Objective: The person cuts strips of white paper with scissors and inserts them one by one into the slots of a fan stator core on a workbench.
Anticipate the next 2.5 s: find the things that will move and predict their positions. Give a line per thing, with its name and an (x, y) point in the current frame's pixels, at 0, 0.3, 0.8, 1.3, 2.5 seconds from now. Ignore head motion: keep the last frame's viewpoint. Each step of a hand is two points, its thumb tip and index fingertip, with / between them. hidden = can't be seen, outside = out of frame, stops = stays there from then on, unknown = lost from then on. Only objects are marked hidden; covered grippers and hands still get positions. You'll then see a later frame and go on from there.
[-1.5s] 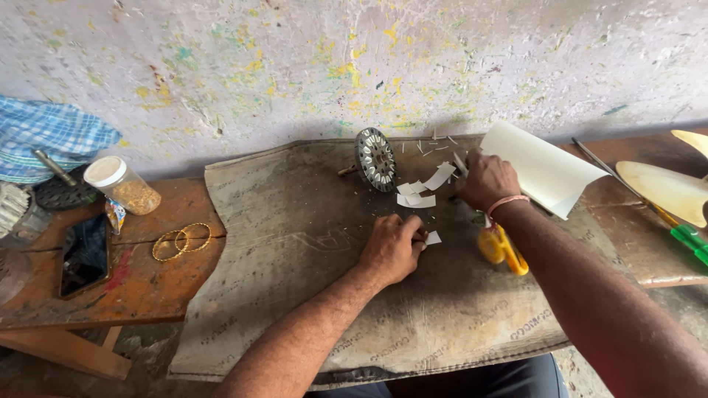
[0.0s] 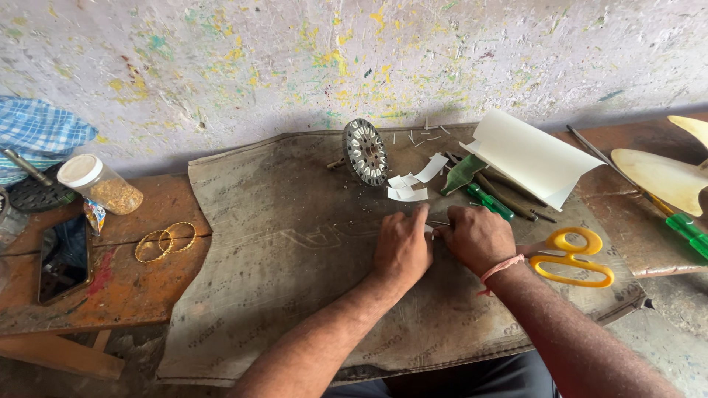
yellow-handled scissors: (533, 251) (532, 251) (533, 234) (536, 239) (524, 269)
left hand: (420, 234)/(424, 205) (420, 248)/(425, 199) (422, 249)/(426, 202) (423, 246)/(427, 204) (404, 240)/(429, 203)
right hand: (438, 229)/(453, 227) (438, 228)/(452, 222) (440, 233)/(448, 230) (441, 225)/(452, 226) (448, 255)/(431, 231)

